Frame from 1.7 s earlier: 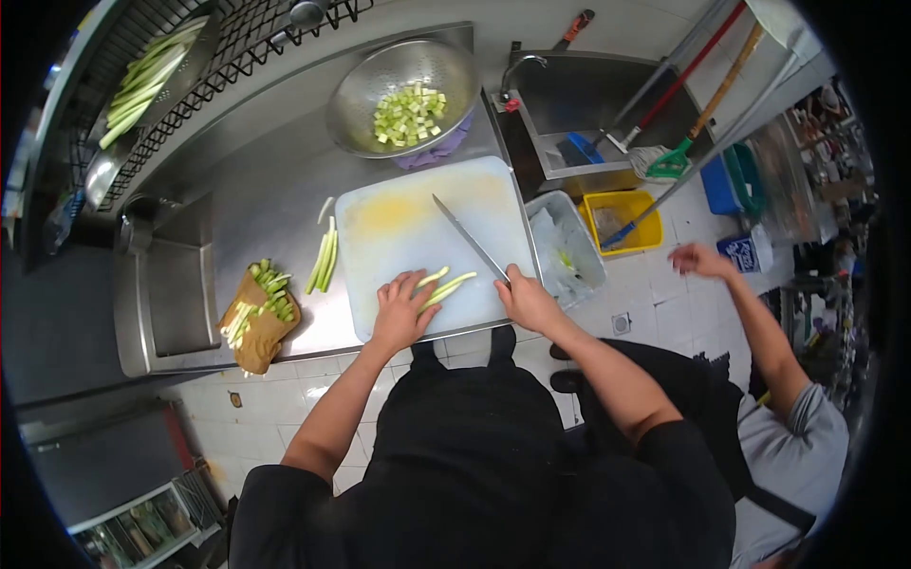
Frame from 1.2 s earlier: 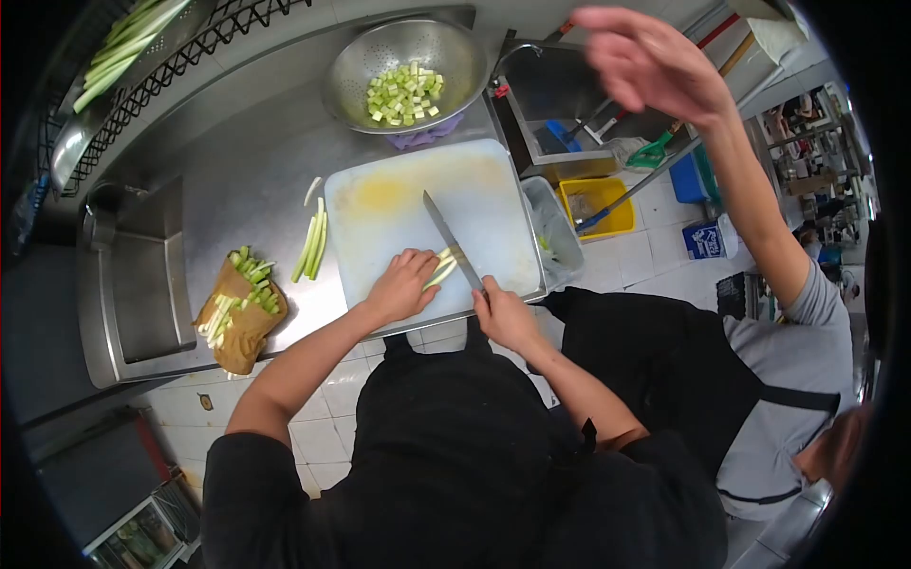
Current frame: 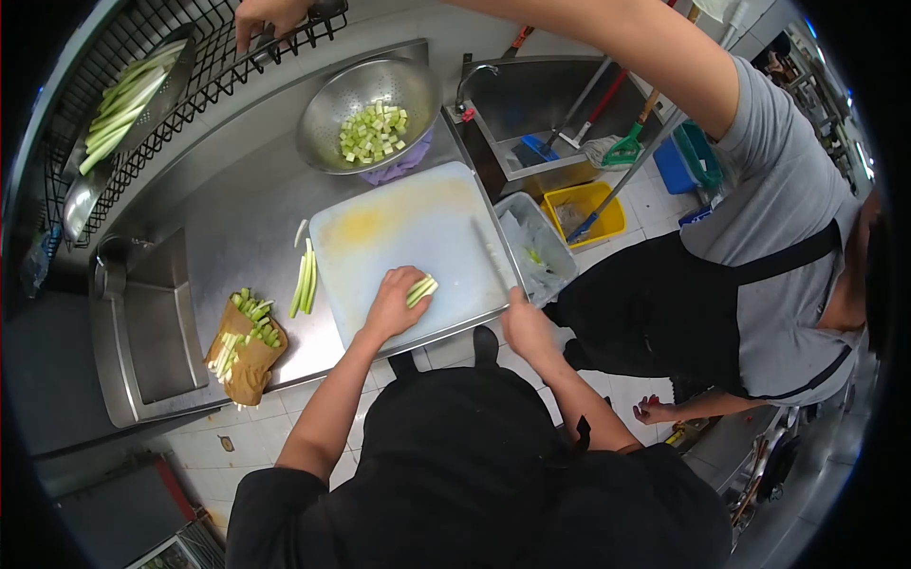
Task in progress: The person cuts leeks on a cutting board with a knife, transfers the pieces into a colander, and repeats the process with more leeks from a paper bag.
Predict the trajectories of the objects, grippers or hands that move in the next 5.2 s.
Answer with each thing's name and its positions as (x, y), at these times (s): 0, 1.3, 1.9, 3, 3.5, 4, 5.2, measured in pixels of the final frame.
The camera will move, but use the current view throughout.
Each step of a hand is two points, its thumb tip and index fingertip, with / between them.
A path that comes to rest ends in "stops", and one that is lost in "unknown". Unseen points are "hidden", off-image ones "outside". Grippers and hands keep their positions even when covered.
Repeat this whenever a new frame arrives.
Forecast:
large kitchen knife with dark handle: (503, 270) (435, 292) (427, 300) (426, 320) (415, 298) (402, 314) (405, 296)
small bunch of leek stalks: (417, 293) (414, 293) (411, 296) (401, 305) (396, 309) (400, 304) (406, 289)
left hand: (424, 294)/(422, 276) (417, 297)/(415, 277) (410, 301)/(406, 287) (397, 316)/(391, 298) (391, 318)/(381, 301) (391, 321)/(383, 307) (382, 318)/(373, 306)
right hand: (503, 313)/(510, 303) (458, 323)/(463, 314) (453, 334)/(455, 323) (463, 354)/(464, 336) (445, 331)/(449, 321) (436, 347)/(438, 331) (435, 325)/(440, 314)

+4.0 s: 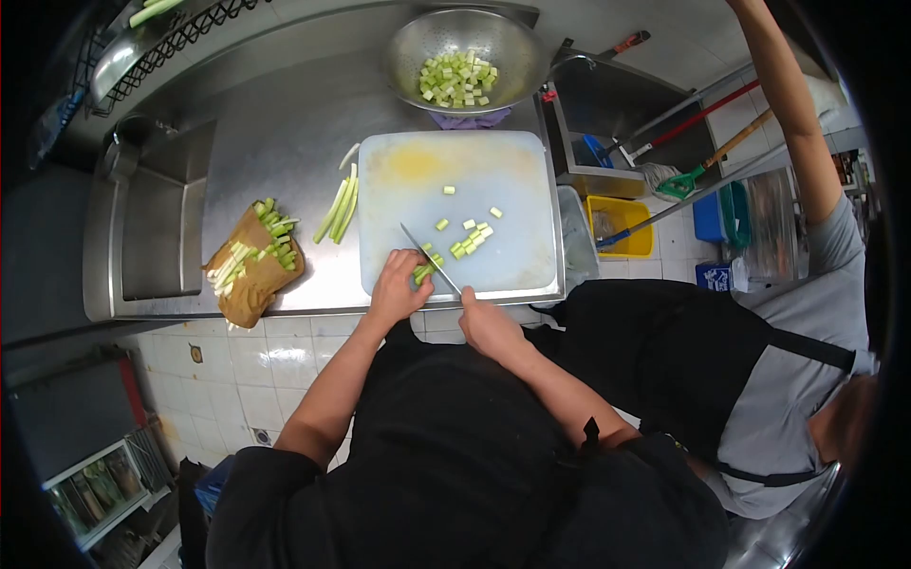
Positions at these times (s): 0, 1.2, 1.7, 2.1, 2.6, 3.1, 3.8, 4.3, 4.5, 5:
large kitchen knife with dark handle: (441, 272) (452, 255) (530, 268) (528, 294) (535, 273) (483, 273) (540, 188) (503, 268) (494, 267) (500, 273)
small bunch of leek stalks: (440, 260) (452, 247) (458, 242) (458, 242) (466, 237) (463, 229) (486, 85) (478, 82) stops
left hand: (426, 275)/(423, 259) (419, 270)/(415, 254) (410, 264)/(402, 251) (572, 240)/(575, 227) (495, 187)/(478, 170) (484, 204)/(475, 199) (496, 77)/(489, 72) (454, 263)/(460, 232) (445, 254)/(446, 236) (443, 246)/(435, 240)
right hand: (466, 315)/(473, 299) (475, 293)/(482, 283) (536, 293)/(540, 296) (532, 303)/(528, 305) (536, 291)/(535, 300) (485, 285)/(484, 284) (541, 206)/(534, 202) (510, 280)/(508, 281) (499, 277)/(500, 277) (506, 284)/(506, 288)

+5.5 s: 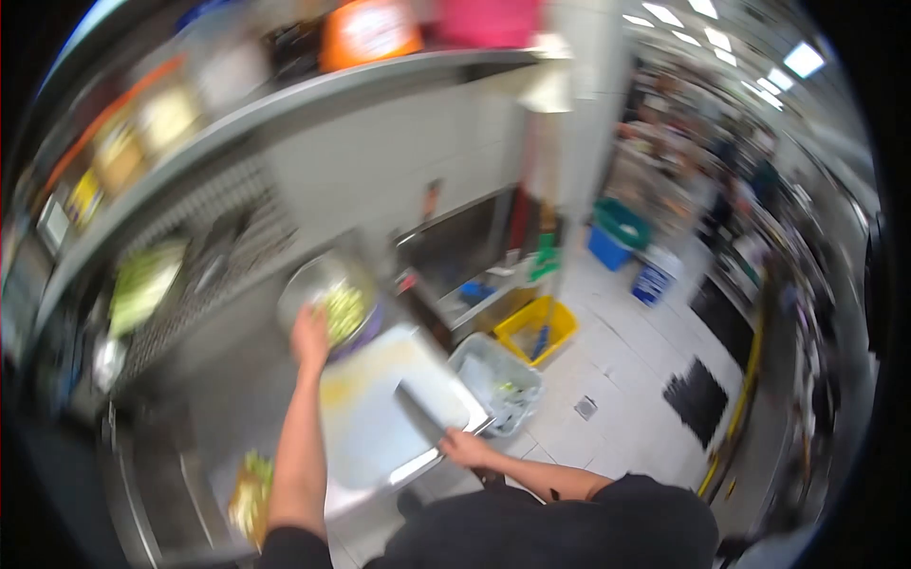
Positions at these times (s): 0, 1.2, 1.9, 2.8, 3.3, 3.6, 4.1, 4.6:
large kitchen knife with dark handle: (430, 427) (405, 404) (456, 407) (433, 414) stops
few thin leek stalks: hidden (298, 436) (394, 427) stops
left hand: (320, 305)/(312, 303) (304, 450)/(296, 444) (392, 438)/(380, 421) (401, 437)/(398, 429) (397, 416)/(393, 411) (402, 411)/(398, 408) (399, 409)/(397, 407) (402, 395)/(398, 392)
right hand: (440, 437)/(446, 436) (421, 420)/(426, 415) (468, 413)/(475, 410) (453, 427)/(451, 421) stops

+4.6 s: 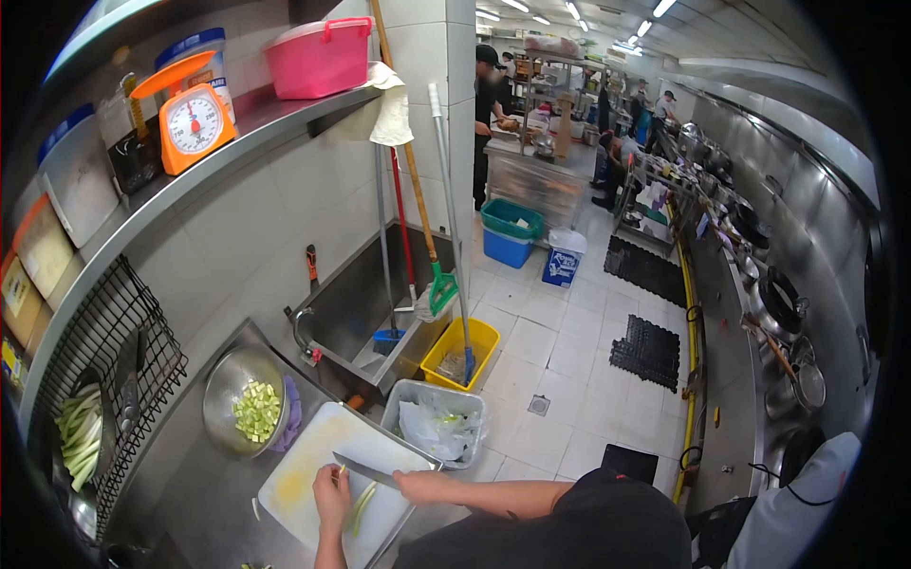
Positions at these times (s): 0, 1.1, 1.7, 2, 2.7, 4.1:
large kitchen knife with dark handle: (380, 475) (381, 477) (380, 475) (381, 481) (384, 490) (375, 496)
left hand: (345, 470)/(340, 468) (361, 509)/(354, 502) (362, 504)/(352, 499) (363, 503)/(353, 496) (367, 493)/(360, 485) (359, 511)/(350, 502)
right hand: (406, 483)/(402, 478) (404, 484)/(401, 476) (406, 484)/(407, 479) (405, 490)/(411, 484) (415, 505)/(416, 496) (410, 505)/(409, 499)

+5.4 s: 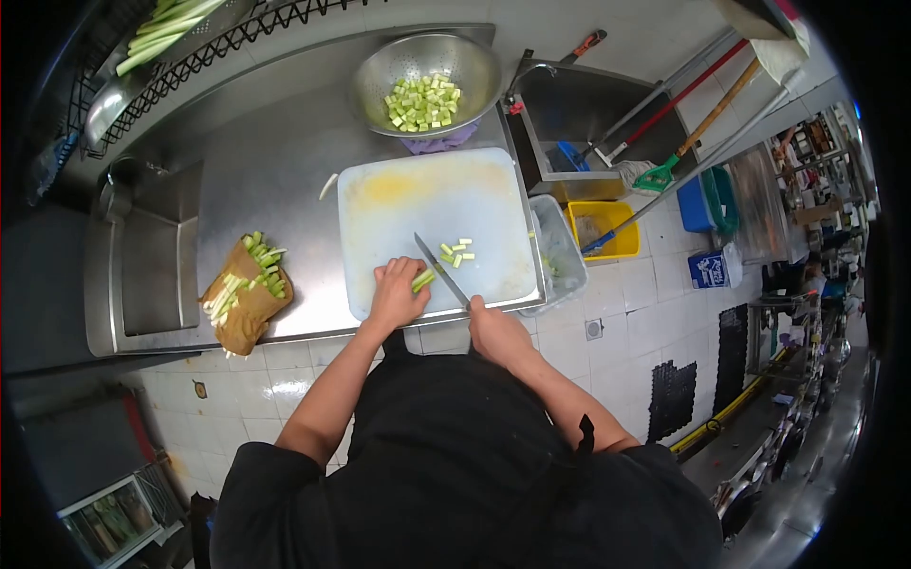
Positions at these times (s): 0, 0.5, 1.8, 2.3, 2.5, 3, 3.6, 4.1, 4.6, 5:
large kitchen knife with dark handle: (451, 282) (473, 281) (450, 278) (453, 288) (459, 290) (454, 297) (462, 286) (526, 283) (500, 277) (478, 277)
few thin leek stalks: (430, 275) (431, 269) (439, 258) (440, 259) (441, 259) (440, 256) (443, 254) (443, 254) (457, 239) (443, 220)
left hand: (424, 284)/(422, 266) (417, 269)/(418, 264) (423, 268)/(424, 260) (417, 288)/(417, 280) (418, 289)/(417, 283) (406, 289)/(405, 279) (408, 283)/(410, 274) (353, 252)/(350, 243) (482, 234)/(456, 214) (447, 203)/(439, 203)
right hand: (476, 318)/(479, 309) (492, 316)/(498, 311) (477, 310)/(477, 299) (487, 322)/(490, 314) (491, 326)/(494, 317) (487, 333)/(489, 322) (484, 319)/(491, 313) (535, 304)/(539, 302) (505, 294)/(501, 294) (478, 287)/(481, 289)

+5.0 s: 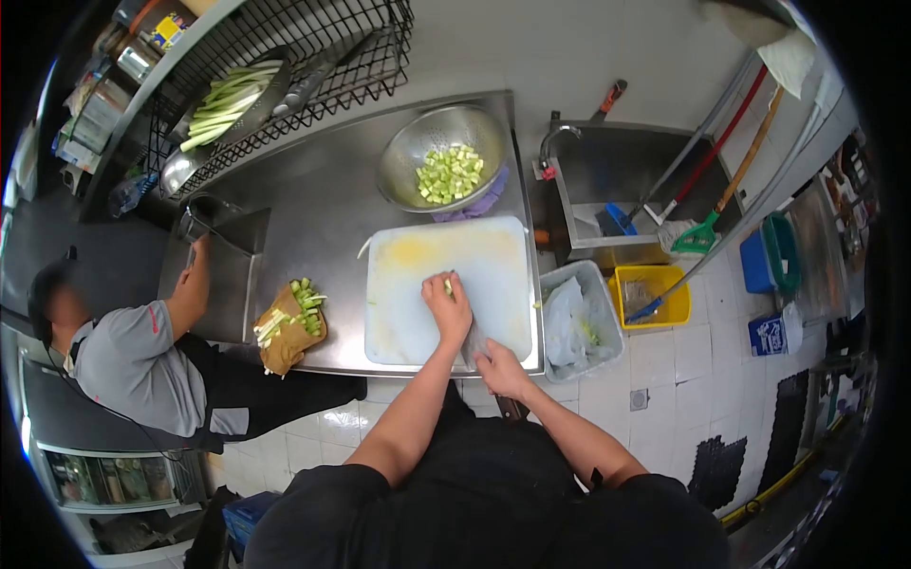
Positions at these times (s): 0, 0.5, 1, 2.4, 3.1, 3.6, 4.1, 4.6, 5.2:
large kitchen knife with dark handle: (475, 341) (491, 303) (460, 291) (469, 294) (469, 294) (469, 294) (469, 294) (468, 298) (490, 280)
few thin leek stalks: (448, 287) (412, 173) hidden hidden hidden hidden hidden hidden hidden
brown paper bag of leeks: (289, 327) (289, 327) (292, 328) (308, 323) (316, 318) (324, 324) (314, 317) stops
handful of leek stalks: hidden hidden hidden hidden (323, 318) (355, 303) (415, 308) (421, 293) (412, 286)
left hand: (453, 272)/(448, 272) (393, 152)/(395, 147) (297, 324)/(280, 297) (284, 327)/(280, 326) (287, 321)/(286, 324) (286, 321)/(283, 317) (401, 300)/(388, 290) (424, 307)/(413, 278) (411, 296)/(393, 271)
right hand: (474, 351)/(481, 353) (488, 327)/(496, 326) (467, 318)/(472, 307) (304, 331)/(308, 303) (322, 326)/(326, 308) (360, 314)/(369, 299) (422, 302)/(427, 299) (476, 326)/(493, 306) (481, 320)/(489, 304)

